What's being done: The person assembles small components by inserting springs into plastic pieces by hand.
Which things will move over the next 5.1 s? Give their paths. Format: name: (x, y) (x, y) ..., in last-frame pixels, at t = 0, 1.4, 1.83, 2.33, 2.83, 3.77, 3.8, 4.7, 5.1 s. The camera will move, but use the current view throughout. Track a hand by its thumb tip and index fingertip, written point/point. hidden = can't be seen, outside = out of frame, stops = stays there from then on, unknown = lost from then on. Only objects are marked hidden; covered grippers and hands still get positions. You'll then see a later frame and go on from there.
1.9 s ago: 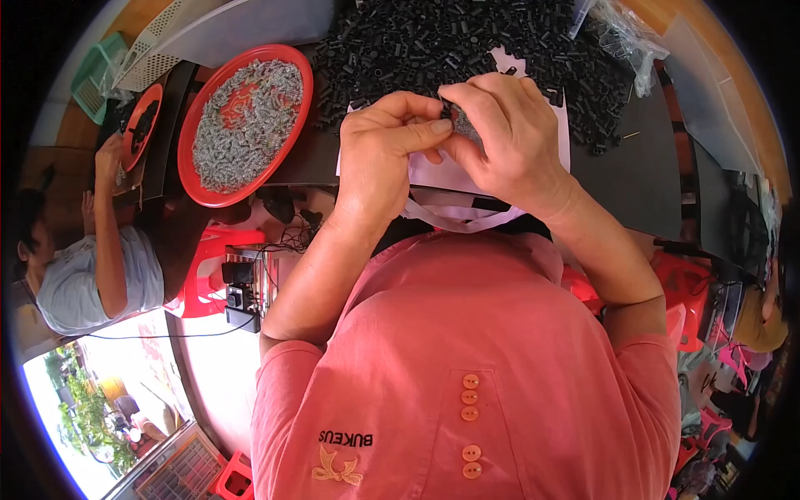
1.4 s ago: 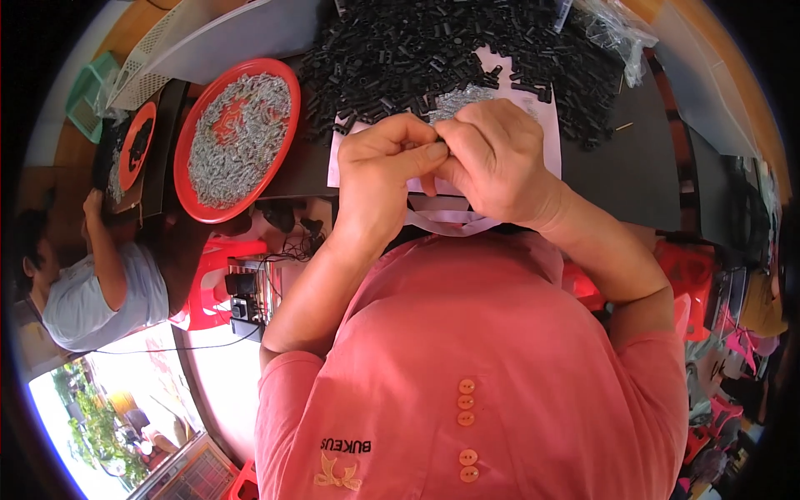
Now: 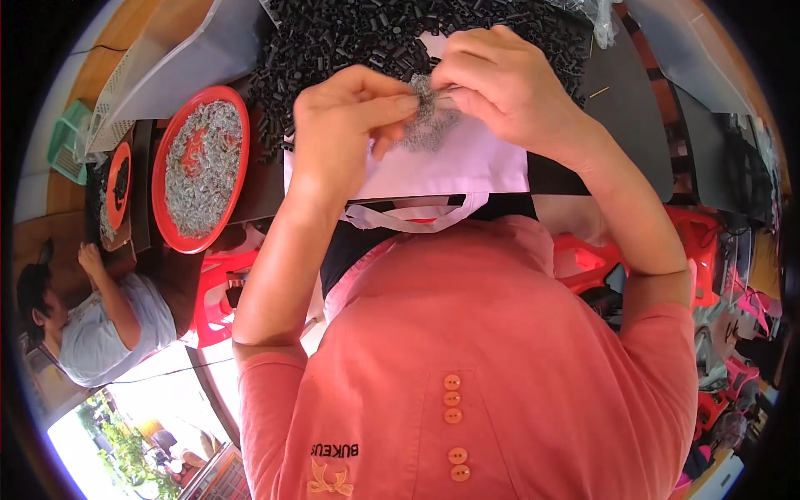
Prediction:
small black plastic sleeve: hidden (386, 132) (393, 132) (429, 124) (430, 132) (389, 132) (390, 131) (394, 132) (384, 113)
left hand: (411, 99)/(410, 99) (383, 141)/(386, 126) (392, 141)/(393, 128) (428, 131)/(426, 121) (429, 144)/(425, 129) (394, 145)/(384, 131) (394, 145)/(385, 130) (397, 146)/(390, 133) (392, 128)/(387, 112)
right hand: (455, 98)/(450, 91) (481, 114)/(475, 106) (479, 120)/(473, 114) (453, 125)/(442, 117) (438, 126)/(431, 113) (470, 24)/(462, 20) (471, 24)/(462, 20) (471, 24)/(466, 18) (434, 76)/(430, 67)

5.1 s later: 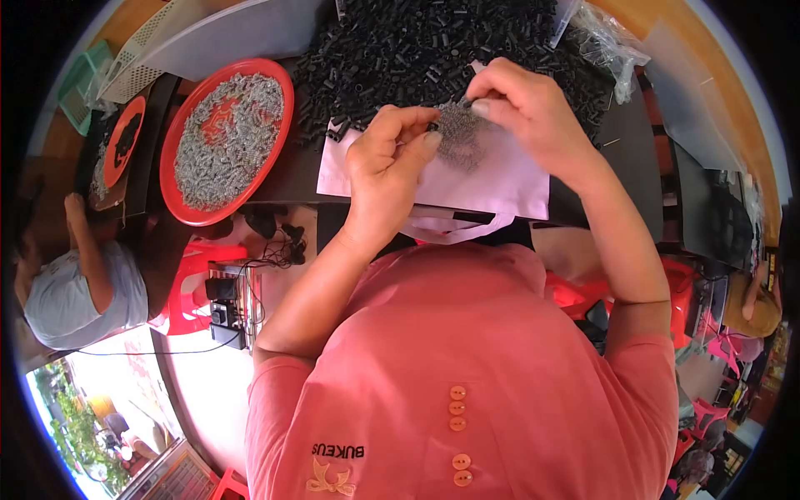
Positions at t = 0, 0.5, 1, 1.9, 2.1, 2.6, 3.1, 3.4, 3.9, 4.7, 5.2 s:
small black plastic insert: (466, 102) (441, 119) hidden hidden hidden hidden hidden hidden hidden hidden hidden
left hand: (436, 141)/(435, 125) (433, 137)/(431, 123) (435, 138)/(433, 126) (434, 137)/(429, 128) (436, 135)/(433, 126) (433, 142)/(434, 135) (424, 137)/(424, 130) (431, 129)/(432, 123) (439, 154)/(441, 154) (465, 124)/(465, 114) (454, 109)/(446, 77)
right hand: (483, 103)/(482, 94) (459, 124)/(455, 114) (450, 124)/(441, 114) (444, 125)/(440, 117) (450, 125)/(447, 116) (453, 130)/(449, 121) (448, 147)/(436, 118) (443, 138)/(440, 106) (438, 172)/(443, 139) (504, 69)/(500, 64) (485, 78)/(481, 76)

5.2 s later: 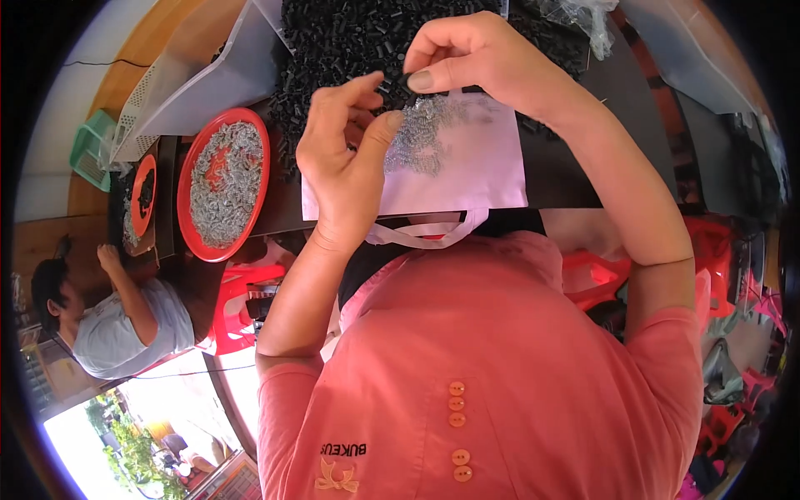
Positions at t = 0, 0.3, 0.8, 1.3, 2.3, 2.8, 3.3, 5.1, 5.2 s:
small black plastic sleeve: (406, 82) (408, 116) (382, 149) (391, 145) (407, 141) (406, 141) hidden (397, 158) (398, 157)
left hand: (401, 116)/(385, 88) (420, 122)/(402, 107) (385, 158)/(387, 149) (393, 156)/(393, 143) (414, 151)/(410, 144) (409, 151)/(404, 142) (402, 160)/(398, 151) (401, 171)/(394, 154) (402, 171)/(396, 155)
right hand: (423, 77)/(424, 74) (415, 105)/(415, 121) (468, 118)/(464, 115) (470, 119)/(467, 115) (425, 145)/(415, 136) (421, 141)/(415, 134) (399, 150)/(398, 137) (462, 45)/(457, 43) (465, 44)/(458, 43)

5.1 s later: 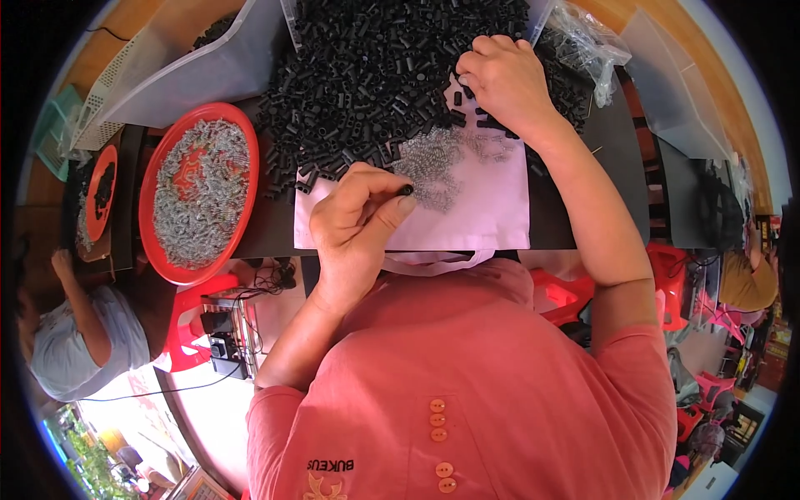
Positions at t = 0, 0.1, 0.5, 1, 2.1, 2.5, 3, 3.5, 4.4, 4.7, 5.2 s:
small black plastic sleeve: (406, 190) (406, 189) (405, 186) (404, 182) (393, 164) (390, 163) (390, 166) (389, 169) (395, 166) (397, 166) hidden
small black plastic insert: hidden hidden hidden hidden (416, 131) (394, 153) (391, 160) (391, 165) hidden hidden hidden
left hand: (408, 203)/(405, 187) (409, 204)/(406, 187) (408, 200)/(403, 186) (407, 194)/(402, 184) (393, 173)/(396, 166) (390, 170)/(391, 166) (391, 172)/(392, 170) (389, 173)/(392, 170) (382, 180)/(390, 183) (390, 172)/(401, 170) (397, 202)/(402, 205)
right hand: (473, 73)/(468, 70) (475, 73)/(468, 70) (478, 74)/(471, 70) (476, 77)/(470, 78) (422, 140)/(418, 128) (401, 158)/(395, 146) (403, 161)/(397, 152) (410, 174)/(399, 166) (395, 204)/(409, 192) (399, 187)/(421, 178) (391, 228)/(417, 212)

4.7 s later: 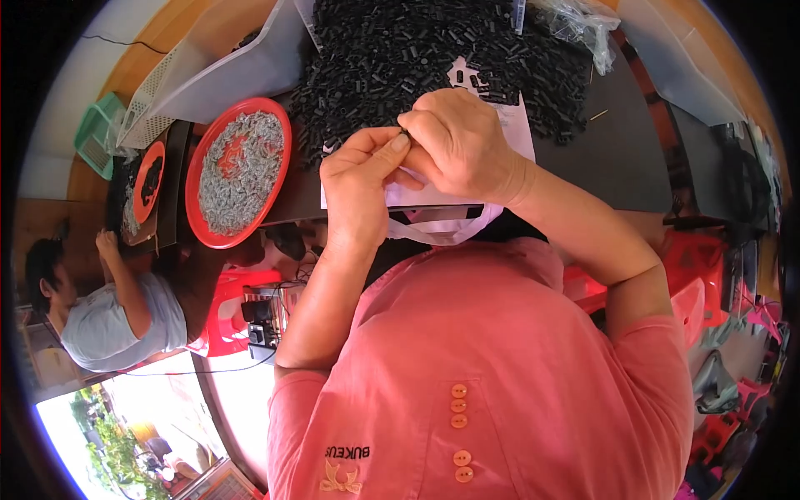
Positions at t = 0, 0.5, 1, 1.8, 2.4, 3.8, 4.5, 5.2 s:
left hand: (399, 137)/(410, 137) (403, 158)/(409, 162) (243, 23)/(239, 19) (458, 111)/(463, 98) (464, 118)/(466, 104) (462, 123)/(465, 115) (470, 136)/(480, 123) (473, 141)/(479, 133)
right hand: (408, 150)/(423, 137) (401, 184)/(420, 164) (497, 39)/(503, 34) (503, 59)/(511, 57) (518, 61)/(523, 59) (509, 100)/(502, 98) (504, 99)/(500, 92) (508, 92)/(501, 85)

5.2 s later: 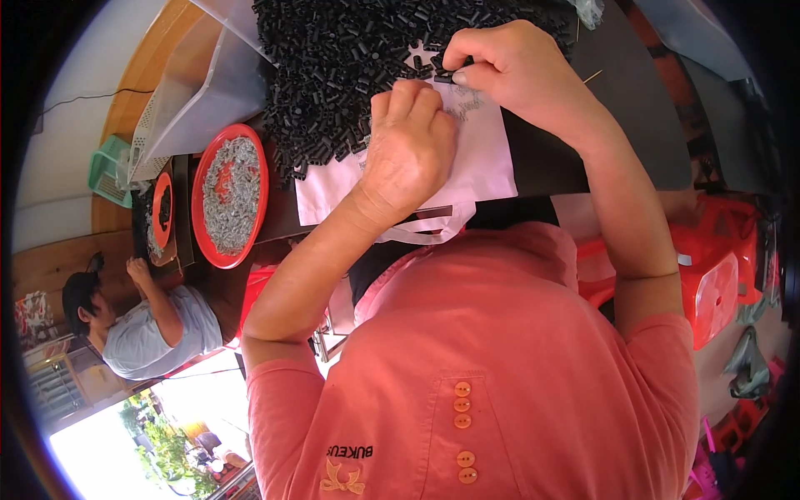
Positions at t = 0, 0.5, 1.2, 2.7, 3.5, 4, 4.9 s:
left hand: (446, 129)/(449, 120) (443, 133)/(447, 120) (450, 138)/(449, 128) (457, 133)/(455, 127) (416, 72)/(422, 63) (409, 63)/(424, 57) (422, 59)/(425, 55)
right hand: (468, 70)/(460, 63) (465, 56)/(459, 51) (459, 55)/(457, 54) (496, 105)/(484, 100) (486, 107)/(484, 110) (493, 121)/(487, 118) (482, 112)/(484, 113)

